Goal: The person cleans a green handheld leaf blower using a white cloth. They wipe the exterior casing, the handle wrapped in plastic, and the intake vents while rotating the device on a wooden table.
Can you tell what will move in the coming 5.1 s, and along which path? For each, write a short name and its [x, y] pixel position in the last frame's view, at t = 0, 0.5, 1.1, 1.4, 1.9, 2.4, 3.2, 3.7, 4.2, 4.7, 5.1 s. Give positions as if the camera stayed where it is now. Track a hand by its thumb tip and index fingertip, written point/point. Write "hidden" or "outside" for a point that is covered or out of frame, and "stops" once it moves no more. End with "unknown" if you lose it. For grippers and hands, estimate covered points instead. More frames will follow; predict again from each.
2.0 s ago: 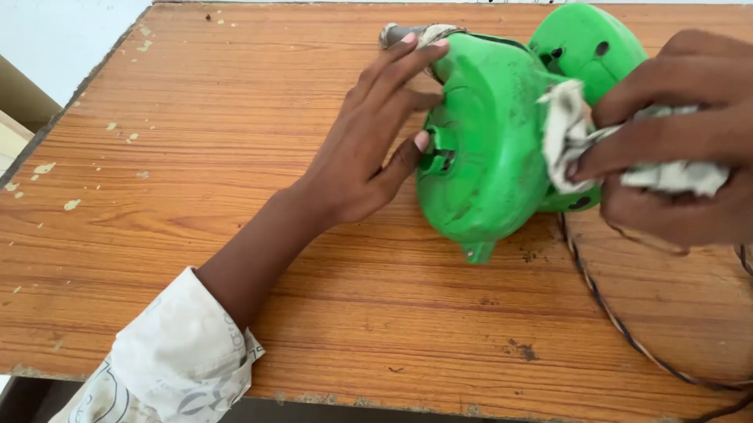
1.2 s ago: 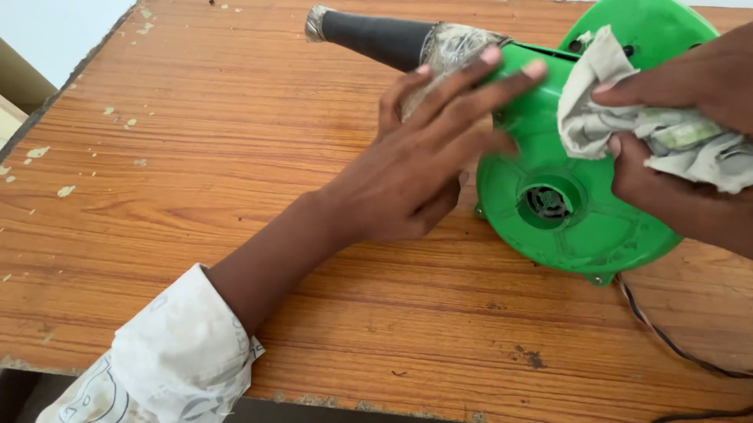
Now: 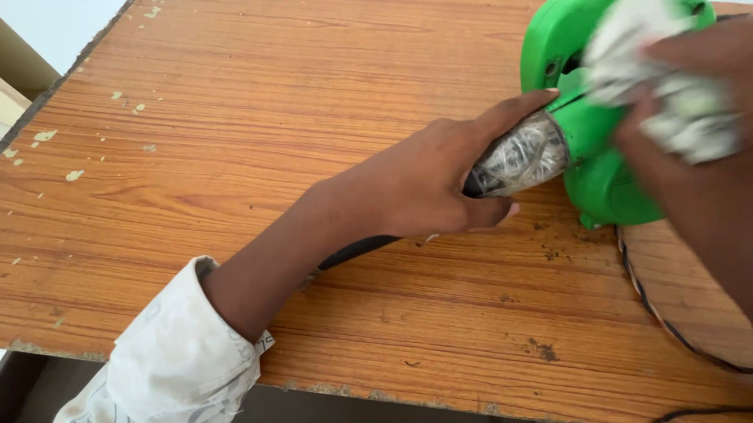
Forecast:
green handheld blower: [588, 127] [610, 111] [630, 113] [630, 120] [615, 112] [624, 108] [623, 109] [617, 109] [617, 112] [615, 113] [616, 106]
white cloth: [661, 80] [732, 105] [724, 95] [719, 66] outside outside outside [746, 84] [751, 115] [733, 106] outside
left hand: [506, 212]/[550, 83] [503, 206]/[543, 76] [505, 207]/[548, 76] [506, 207]/[553, 78] [469, 181]/[521, 70] [480, 181]/[526, 67] [479, 182]/[529, 65] [478, 181]/[525, 66] [480, 181]/[525, 69] [480, 182]/[527, 68] [477, 177]/[524, 61]
right hand: [643, 105]/[646, 68] [692, 79]/[682, 66] [748, 66]/[732, 86] [677, 86]/[706, 45] [724, 67]/[752, 38] [741, 92]/[746, 80] [722, 80]/[739, 59] [714, 113]/[724, 89] [722, 110]/[749, 78] [737, 105]/outside outside

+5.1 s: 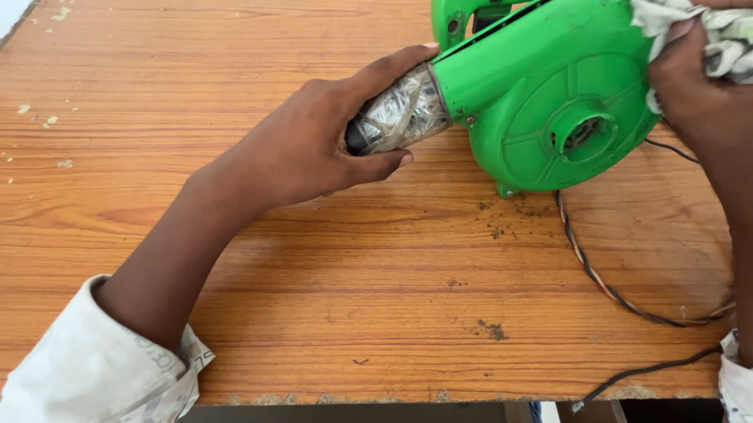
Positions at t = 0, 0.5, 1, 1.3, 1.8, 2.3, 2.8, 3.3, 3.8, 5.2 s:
green handheld blower: [520, 80] [514, 79] [508, 85] [515, 81] [516, 84] [504, 109] [525, 79] stops
white cloth: [704, 33] [660, 56] [605, 85] [700, 28] [600, 51] [532, 75] [694, 20] [653, 39] [626, 55] [661, 47]
left hand: [399, 161]/[429, 39] [397, 162]/[425, 39] [398, 162]/[425, 42] [399, 161]/[427, 40] [407, 160]/[435, 37] [413, 166]/[438, 44] stops

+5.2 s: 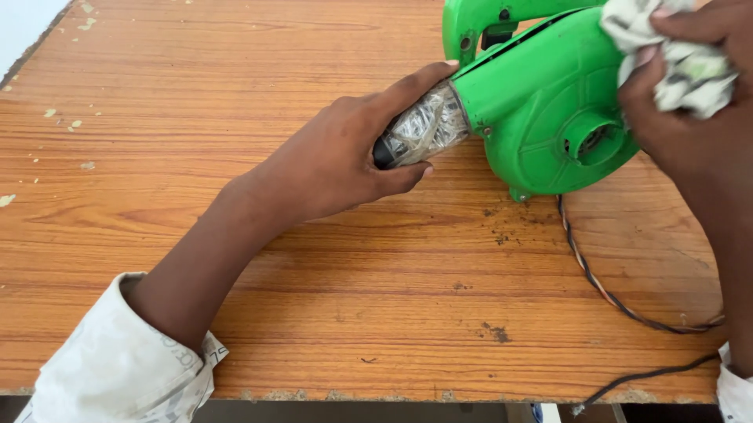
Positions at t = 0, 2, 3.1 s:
white cloth: [668, 61] [706, 48] [668, 85]
right hand: [649, 61]/[656, 35] [676, 73]/[679, 51] [674, 73]/[694, 66]

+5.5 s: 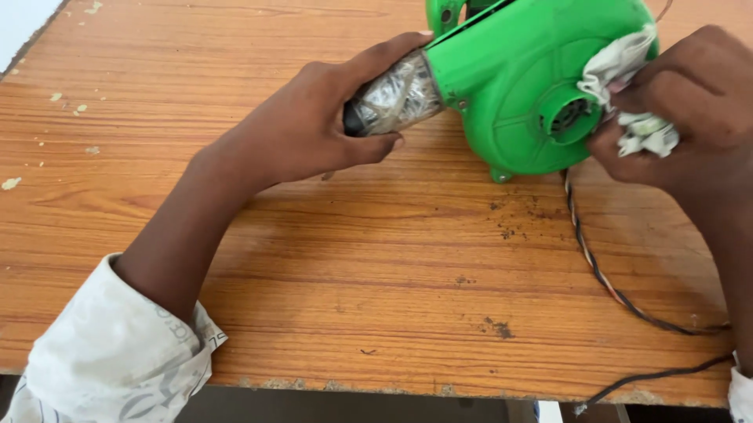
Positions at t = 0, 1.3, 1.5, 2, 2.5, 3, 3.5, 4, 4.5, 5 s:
white cloth: [626, 94] [660, 76] [660, 76] [637, 91] [624, 125] [663, 97] [628, 114] [608, 145] [668, 92] [625, 112]
right hand: [613, 110]/[626, 101] [645, 90]/[670, 89] [633, 90]/[657, 78] [597, 109]/[620, 99] [582, 128]/[614, 114] [589, 115]/[617, 105] [598, 107]/[629, 99] [577, 130]/[608, 124] [592, 115]/[623, 116] [599, 108]/[628, 101]

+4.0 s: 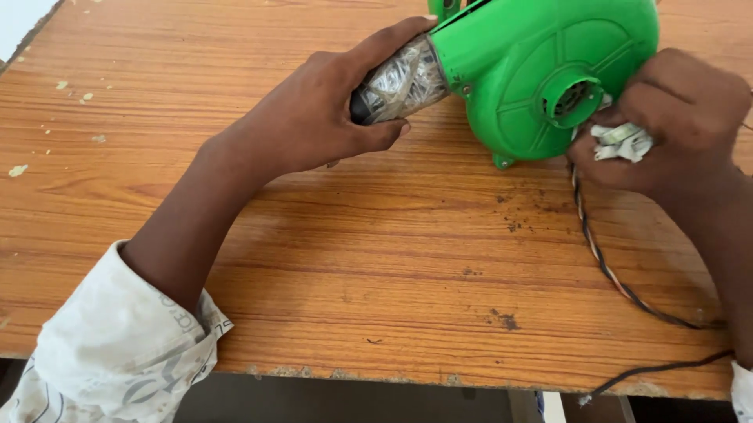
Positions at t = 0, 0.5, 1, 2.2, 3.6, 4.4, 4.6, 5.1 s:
white cloth: [620, 137] [685, 83] [639, 103] [562, 161] [574, 152] [556, 158] [609, 126] [548, 155]
left hand: [401, 131]/[426, 12] [401, 128]/[426, 9] [390, 132]/[420, 11] [388, 128]/[414, 9] [389, 123]/outside stops
right hand: [588, 123]/[621, 116] [604, 107]/[637, 107] [612, 99]/[643, 92] [537, 146]/[580, 145] [542, 135]/[588, 134] [530, 148]/[574, 148] [572, 117]/[616, 116] [518, 142]/[567, 143]

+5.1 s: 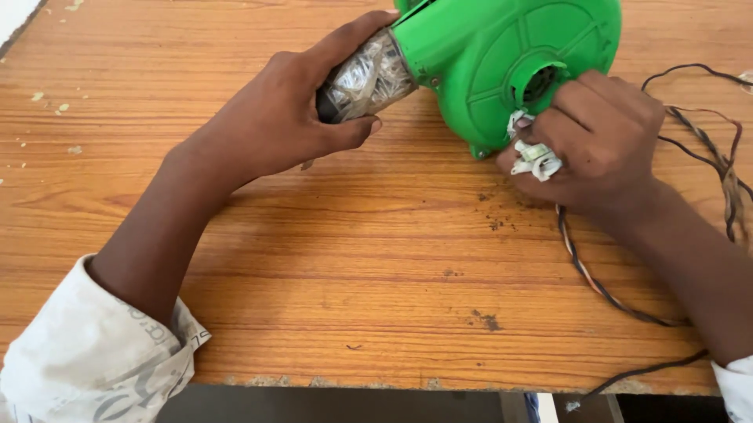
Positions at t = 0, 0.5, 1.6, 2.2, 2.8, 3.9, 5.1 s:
white cloth: [532, 153] [614, 108] [610, 110] [625, 106] [587, 127] [635, 91] [618, 99]
right hand: [502, 141]/[549, 140] [584, 101]/[628, 104] [578, 107]/[616, 109] [597, 105]/[622, 104] [553, 115]/[585, 110] [604, 100]/[626, 97] [587, 93]/[617, 94]

